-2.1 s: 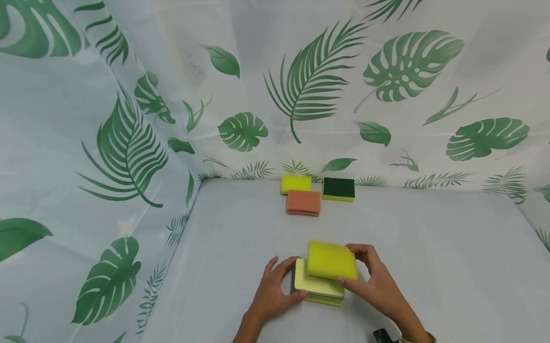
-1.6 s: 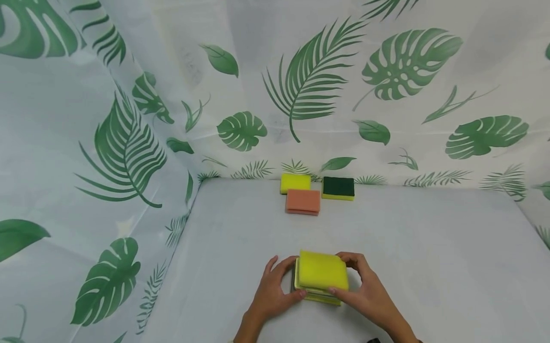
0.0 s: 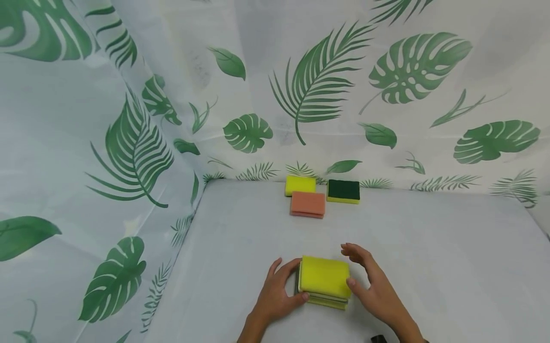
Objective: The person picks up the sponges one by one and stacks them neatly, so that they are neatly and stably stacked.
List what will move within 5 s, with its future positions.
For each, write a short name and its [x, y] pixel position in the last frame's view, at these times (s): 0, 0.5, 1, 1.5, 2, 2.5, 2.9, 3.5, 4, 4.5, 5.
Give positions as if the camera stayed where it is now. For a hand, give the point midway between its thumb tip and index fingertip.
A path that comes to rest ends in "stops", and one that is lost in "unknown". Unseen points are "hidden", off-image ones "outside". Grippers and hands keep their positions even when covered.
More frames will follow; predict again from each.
salmon pink sponge: [308, 204] [308, 204] [308, 204] [308, 204] [308, 204] [308, 204] [308, 203] [308, 205] [314, 213] [321, 216] [329, 226]
right hand: [351, 255] [362, 227] [354, 213] [340, 205] [331, 203] [329, 204] [327, 203] [328, 206] [334, 210] [341, 215] [351, 227]

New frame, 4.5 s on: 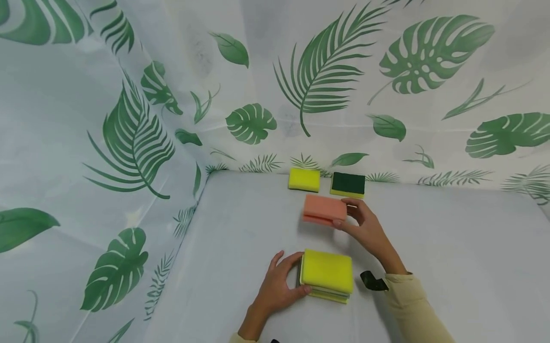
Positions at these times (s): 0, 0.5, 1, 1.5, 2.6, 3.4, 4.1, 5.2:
salmon pink sponge: [325, 211] [333, 221] [334, 237] [332, 255] [332, 266] stops
right hand: [345, 210] [356, 223] [358, 237] [357, 254] [356, 265] [374, 242] [380, 209] [370, 186]

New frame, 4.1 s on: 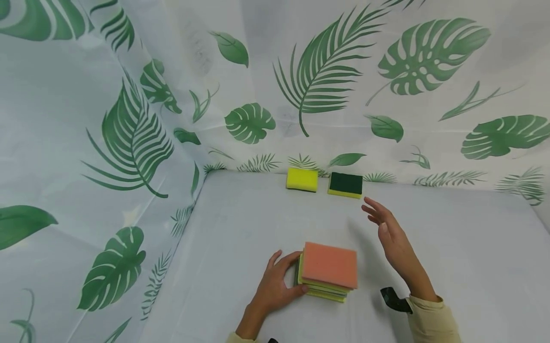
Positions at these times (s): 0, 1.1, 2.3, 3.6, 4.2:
green-topped yellow sponge: [345, 185] [345, 185] [346, 184] [348, 202] [357, 216]
right hand: [378, 209] [368, 186] [363, 183] [367, 199] [377, 217]

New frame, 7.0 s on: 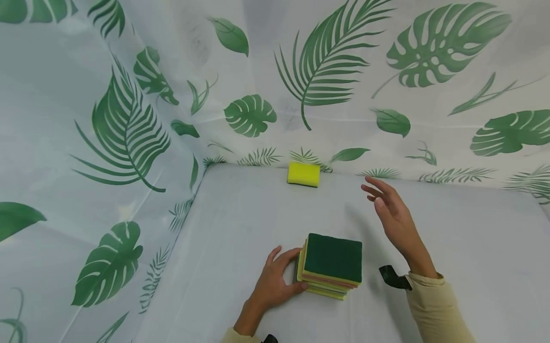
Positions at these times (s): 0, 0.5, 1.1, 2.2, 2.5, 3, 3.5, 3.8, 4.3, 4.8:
yellow sponge with dark underside: [303, 174] [303, 174] [303, 174] [303, 174] [303, 173] [306, 174] [313, 179] [320, 181] [339, 196] [352, 217]
right hand: [377, 189] [345, 183] [332, 177] [322, 174] [321, 174] [324, 175] [332, 180] [338, 182] [358, 198] [374, 221]

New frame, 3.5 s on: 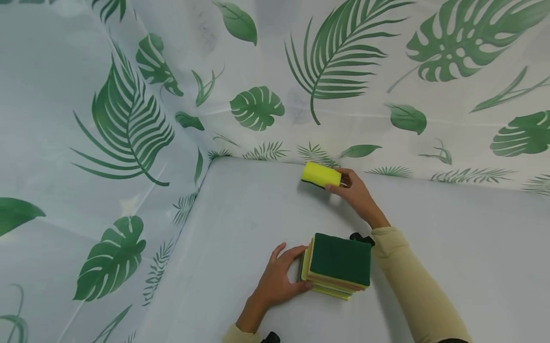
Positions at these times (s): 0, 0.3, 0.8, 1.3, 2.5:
yellow sponge with dark underside: [321, 176] [329, 179] [349, 197] [363, 220] [344, 255]
right hand: [340, 177] [347, 180] [368, 198] [386, 223] [369, 256]

